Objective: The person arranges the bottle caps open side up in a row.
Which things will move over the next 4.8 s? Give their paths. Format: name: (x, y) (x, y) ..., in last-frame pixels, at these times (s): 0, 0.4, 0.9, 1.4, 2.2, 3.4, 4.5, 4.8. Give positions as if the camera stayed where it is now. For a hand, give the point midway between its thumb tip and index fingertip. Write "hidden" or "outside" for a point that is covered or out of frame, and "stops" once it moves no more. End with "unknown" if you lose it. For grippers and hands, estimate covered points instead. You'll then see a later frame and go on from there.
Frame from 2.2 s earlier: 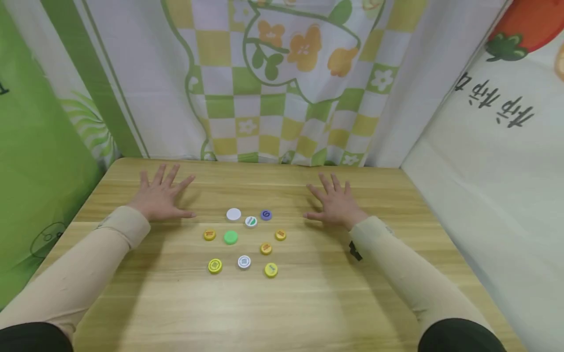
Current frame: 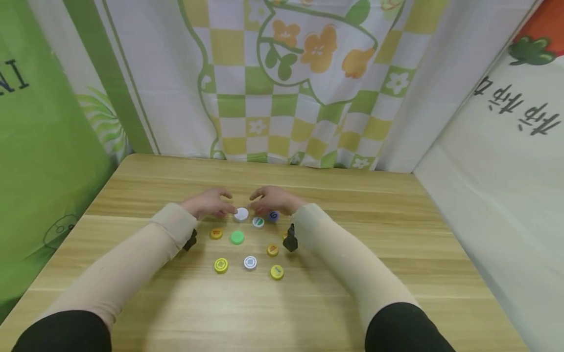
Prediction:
large plain white bottle cap: (241, 213) (241, 214) (241, 211) (243, 201) (236, 187) (229, 197) stops
left hand: (239, 204) (240, 213) (242, 215) (243, 201) (235, 186) (230, 191) (228, 195) (230, 196)
right hand: (254, 204) (251, 215) (250, 214) (250, 204) (244, 192) (241, 196) (238, 202) (244, 199)

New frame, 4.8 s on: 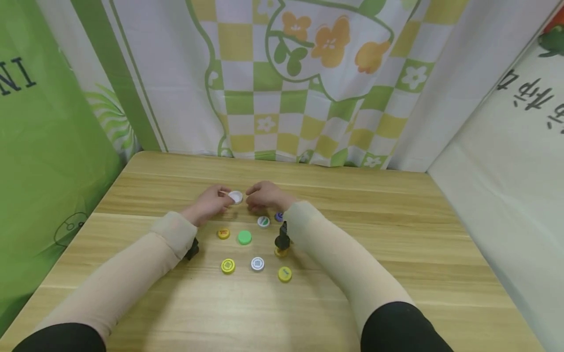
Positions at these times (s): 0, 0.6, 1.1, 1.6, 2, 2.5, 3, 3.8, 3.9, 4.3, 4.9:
white bottle cap with green logo: (264, 222) (264, 222) (264, 222) (262, 221) (261, 207) (257, 198) (252, 189) (250, 190) (251, 190) (250, 193) (249, 196)
left hand: (238, 196) (260, 213) (264, 219) (265, 221) (263, 210) (258, 197) (254, 187) stops
right hand: (251, 198) (271, 216) (271, 224) (269, 224) (268, 210) (265, 196) (263, 190) (260, 191) (260, 192) (259, 192) (258, 197)

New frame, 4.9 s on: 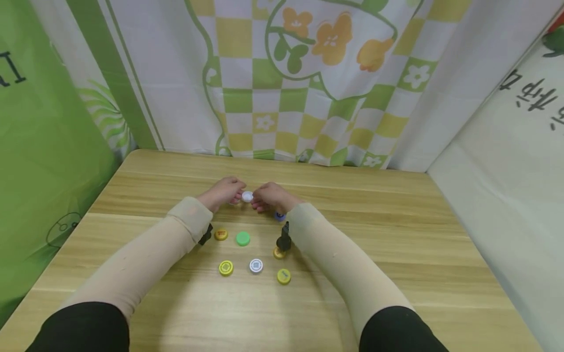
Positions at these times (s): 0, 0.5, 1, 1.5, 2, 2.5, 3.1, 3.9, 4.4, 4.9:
green bottle cap: (242, 239) (242, 239) (242, 239) (242, 239) (243, 238) (245, 236) (246, 221) (254, 204) (257, 200) (258, 193)
left hand: (250, 186) (249, 187) (249, 192) (242, 220) (244, 233) (247, 232) (249, 214) (256, 200) (256, 194) (258, 185)
right hand: (257, 197) (256, 197) (254, 201) (256, 228) (253, 236) (254, 238) (255, 222) (261, 205) (264, 197) (268, 194)

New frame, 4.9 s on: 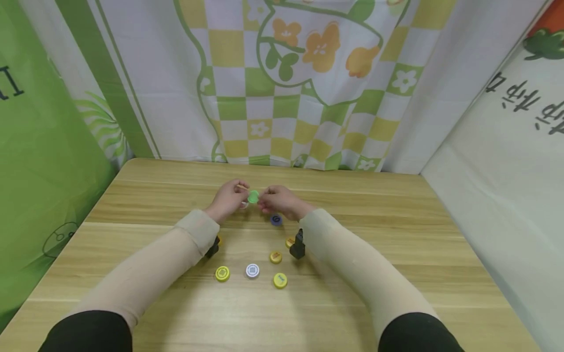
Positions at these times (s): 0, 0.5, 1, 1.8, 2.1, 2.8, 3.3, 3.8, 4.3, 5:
left hand: (254, 190) (255, 190) (252, 187) (251, 191) (251, 199) (248, 192) (228, 196) (217, 219) (217, 230) (221, 226)
right hand: (263, 198) (263, 194) (263, 197) (264, 201) (264, 201) (264, 202) (256, 206) (237, 226) (228, 238) (229, 234)

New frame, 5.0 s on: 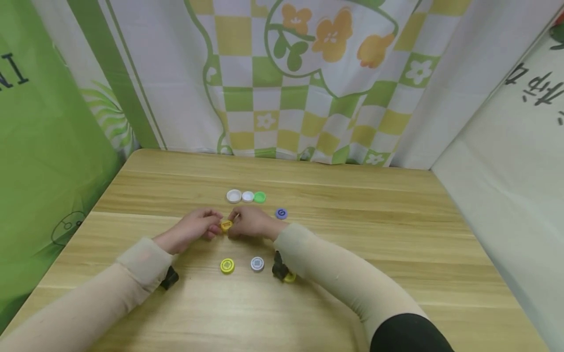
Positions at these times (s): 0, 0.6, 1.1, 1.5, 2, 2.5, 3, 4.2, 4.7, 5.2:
small orange-yellow bottle cap: (226, 225) (233, 202) (242, 195) (249, 193) (259, 190) (264, 191) (270, 194) stops
left hand: (226, 219) (236, 201) (243, 193) (250, 190) (259, 185) (265, 185) (269, 187) (271, 190) (280, 206) (282, 207)
right hand: (234, 228) (242, 207) (250, 195) (257, 190) (267, 188) (273, 188) (278, 191) (280, 195) (290, 211) (289, 216)

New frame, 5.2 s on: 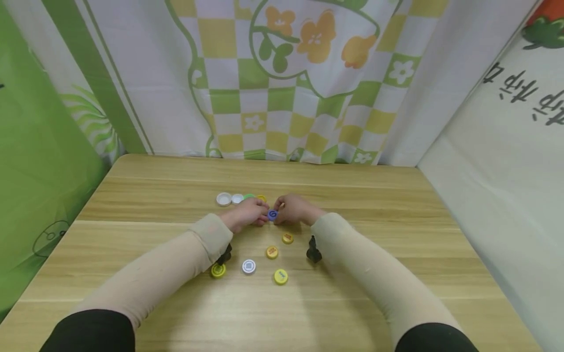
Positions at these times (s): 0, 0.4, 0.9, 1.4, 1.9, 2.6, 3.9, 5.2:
blue bottle cap: (272, 215) (271, 210) (271, 201) (270, 198) (271, 195) (274, 198) stops
left hand: (272, 208) (272, 204) (271, 201) (271, 194) (271, 189) (275, 192) (271, 188) (279, 217)
right hand: (279, 217) (278, 212) (279, 201) (279, 196) (279, 192) (281, 197) (282, 196) (289, 216)

